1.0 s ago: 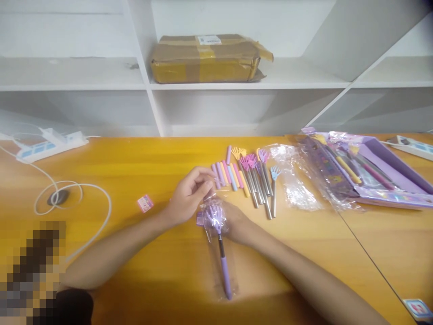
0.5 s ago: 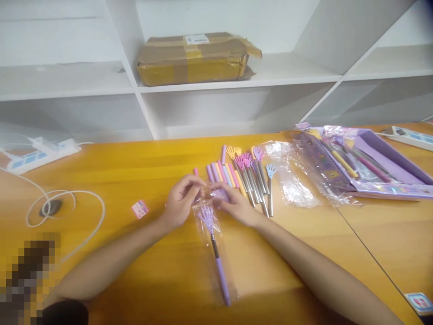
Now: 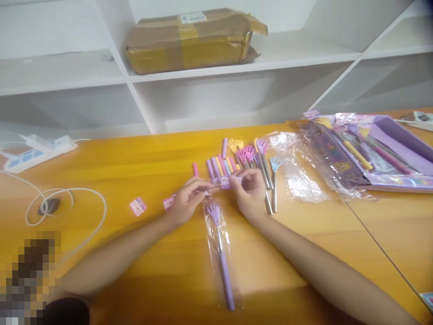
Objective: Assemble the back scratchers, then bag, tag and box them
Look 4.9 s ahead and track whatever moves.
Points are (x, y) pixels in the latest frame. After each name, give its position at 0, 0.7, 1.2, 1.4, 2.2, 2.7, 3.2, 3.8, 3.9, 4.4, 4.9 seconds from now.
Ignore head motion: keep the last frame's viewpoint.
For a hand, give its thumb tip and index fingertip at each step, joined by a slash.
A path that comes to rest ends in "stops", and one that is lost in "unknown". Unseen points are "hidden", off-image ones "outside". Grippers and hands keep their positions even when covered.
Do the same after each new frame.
purple back scratcher in clear bag: (222, 254) (229, 256) (228, 255) (231, 258) (231, 259) (232, 255) (231, 249) (216, 252) (212, 252) (211, 254) (212, 258)
small pink and purple paper tag: (224, 182) (217, 185) (213, 185) (214, 187) (215, 196) (215, 195) (212, 192) (211, 195) stops
left hand: (205, 191)/(213, 188) (203, 194)/(216, 185) (200, 192)/(216, 185) (199, 191)/(215, 185) (200, 192)/(215, 182) (203, 194)/(217, 180) (206, 191)/(205, 181) (212, 194)/(208, 189) (211, 194)/(208, 188) (206, 194)/(208, 188) (213, 198)/(205, 191)
right hand: (230, 178)/(239, 178) (223, 182)/(228, 178) (219, 184)/(220, 182) (220, 182)/(217, 181) (227, 190)/(215, 190) (228, 187)/(218, 187) (219, 186)/(215, 176) (219, 190)/(215, 190) (220, 191)/(215, 192) (222, 196)/(219, 200) (216, 201)/(226, 201)

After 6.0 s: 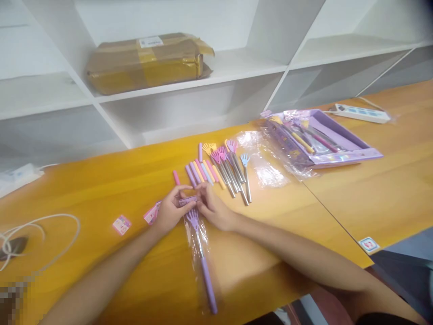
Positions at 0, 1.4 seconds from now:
purple back scratcher in clear bag: (202, 256) (303, 133)
left hand: (195, 201)/(190, 189) (194, 210)/(200, 218)
right hand: (197, 206)/(197, 193) (304, 136)/(307, 135)

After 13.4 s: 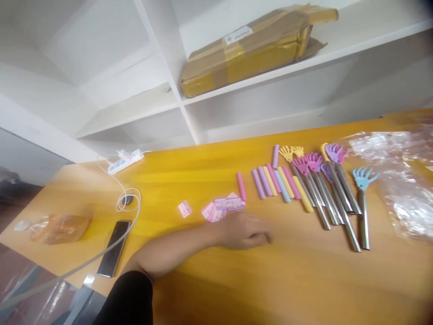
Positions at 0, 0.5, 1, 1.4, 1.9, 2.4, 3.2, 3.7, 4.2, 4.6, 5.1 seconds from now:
pink handle grip: (242, 187) (242, 187) (242, 187) (241, 178) (235, 185) (257, 196) (284, 225) (284, 230) (260, 201) (244, 219) (239, 222)
pink-claw telescopic back scratcher: (314, 194) (314, 194) (314, 194) (314, 194) (320, 186) outside outside (432, 262) (358, 205) (313, 221) (292, 228)
left hand: (263, 235)/(268, 245) (263, 235)/(268, 244) (259, 220)/(267, 227) (242, 186)/(243, 185) (237, 189)/(236, 189) (243, 204)/(250, 188) (268, 227)/(282, 221) (268, 229)/(282, 228) (246, 206)/(257, 200) (239, 215)/(243, 210) (242, 220)/(239, 215)

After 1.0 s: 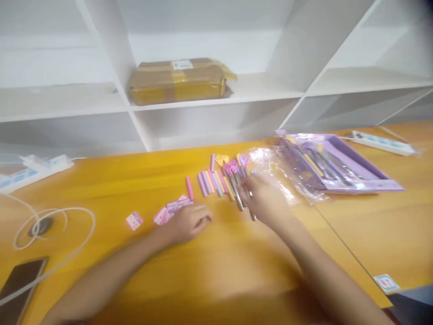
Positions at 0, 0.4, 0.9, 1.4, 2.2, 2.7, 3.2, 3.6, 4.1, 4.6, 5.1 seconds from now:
pink handle grip: (189, 188) (190, 184) (185, 190) (201, 197) (219, 216) (219, 219) (203, 200) (192, 218) (188, 221) (191, 227) (192, 228)
pink-claw telescopic back scratcher: (235, 188) (235, 188) (237, 185) (273, 174) (277, 212) (274, 216) (249, 192) (232, 207) (222, 215) (216, 222) (214, 225)
left hand: (204, 217)/(210, 221) (191, 191)/(192, 190) (188, 194)/(186, 194) (192, 206)/(197, 192) (210, 221)/(219, 214) (210, 223)/(219, 219) (194, 207)/(202, 200) (189, 217)/(192, 211) (191, 220)/(189, 216) (196, 230)/(196, 224) (196, 232)/(200, 228)
right hand: (238, 192)/(245, 191) (238, 200)/(245, 205) (239, 203)/(243, 209) (251, 189)/(243, 198) (241, 207)/(236, 214) (238, 213)/(235, 223) (272, 190)/(253, 191) (248, 193)/(242, 198) (236, 202)/(237, 214) (227, 214)/(231, 227) (226, 217)/(229, 231)

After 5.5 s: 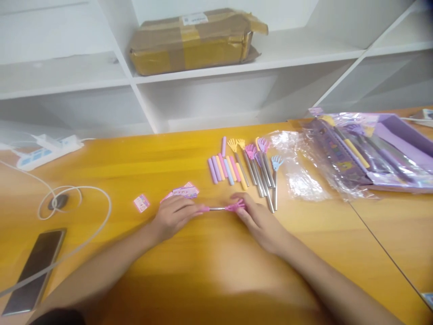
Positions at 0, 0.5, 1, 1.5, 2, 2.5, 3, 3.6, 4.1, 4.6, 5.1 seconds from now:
pink handle grip: (197, 210) (196, 214) (195, 210) (144, 174) (136, 169) (133, 167) (134, 164) (135, 167) (161, 190) (194, 208) (200, 212)
pink-claw telescopic back scratcher: (221, 209) (216, 212) (214, 209) (235, 171) (234, 166) (231, 167) (232, 164) (231, 166) (222, 192) (212, 209) (217, 210)
left hand: (199, 213)/(204, 209) (202, 215)/(206, 209) (199, 209)/(198, 207) (146, 174)/(149, 170) (140, 171)/(142, 167) (139, 169)/(139, 167) (137, 165)/(140, 163) (140, 168)/(144, 165) (168, 190)/(173, 188) (199, 209)/(200, 206) (201, 215)/(198, 215)
right hand: (234, 207)/(233, 202) (231, 210)/(224, 203) (235, 210)/(222, 204) (332, 165)/(326, 168) (325, 166)/(326, 165) (324, 168)/(317, 167) (329, 168)/(320, 165) (322, 167)/(315, 166) (280, 195)/(263, 193) (234, 213)/(220, 210) (231, 210)/(225, 207)

